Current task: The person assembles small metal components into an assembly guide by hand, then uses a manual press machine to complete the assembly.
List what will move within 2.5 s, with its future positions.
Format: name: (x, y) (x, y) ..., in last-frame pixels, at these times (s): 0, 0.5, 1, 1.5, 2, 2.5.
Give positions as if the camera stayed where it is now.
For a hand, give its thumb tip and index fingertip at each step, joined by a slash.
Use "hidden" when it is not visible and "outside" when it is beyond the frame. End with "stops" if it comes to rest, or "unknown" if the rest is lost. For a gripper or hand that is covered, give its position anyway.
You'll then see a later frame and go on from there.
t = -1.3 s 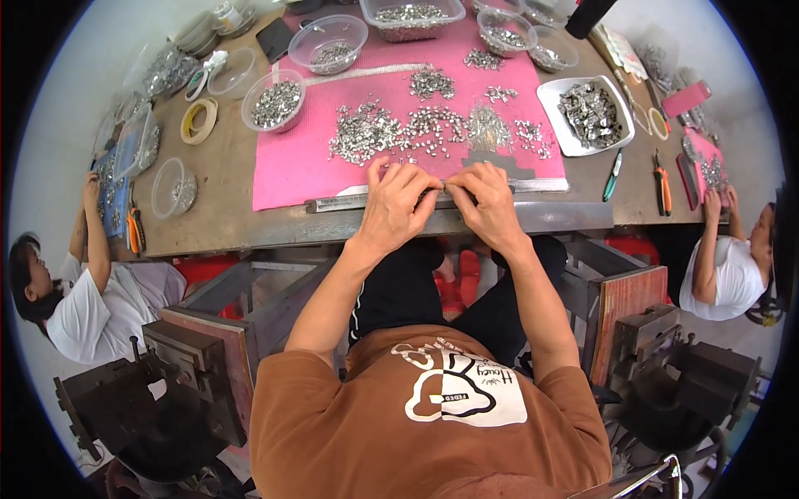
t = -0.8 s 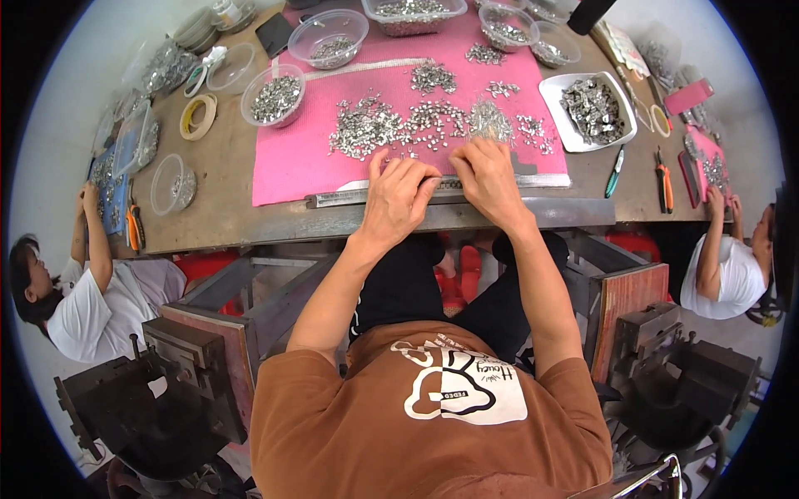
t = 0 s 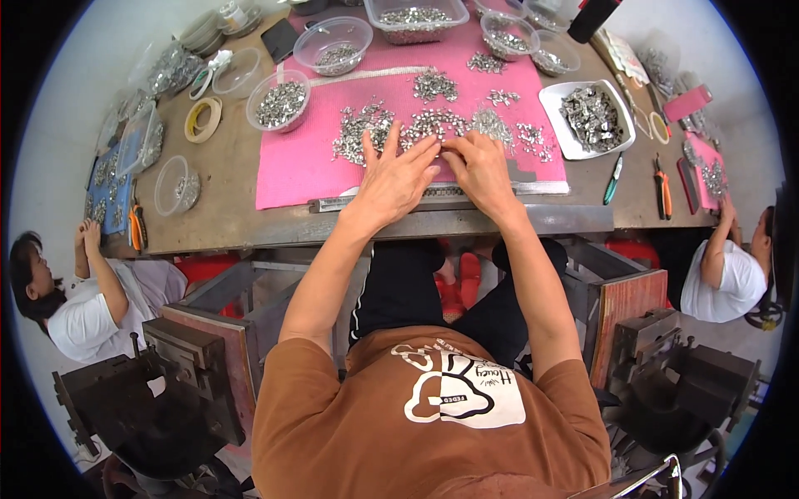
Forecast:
small silver metal component: (442, 150) (443, 160) (429, 190) hidden hidden hidden
small silver metal component: hidden (427, 161) (424, 167) (423, 180) (424, 189) (434, 191)
left hand: (431, 169)/(434, 146) (420, 165)/(421, 162) (420, 170)/(418, 164) (419, 183)/(416, 178) (417, 192)/(417, 186) (428, 198)/(423, 185)
right hand: (448, 154)/(449, 149) (447, 163)/(450, 160) (438, 188)/(439, 183) (440, 167)/(443, 166) (434, 192)/(436, 187) (446, 188)/(444, 182)

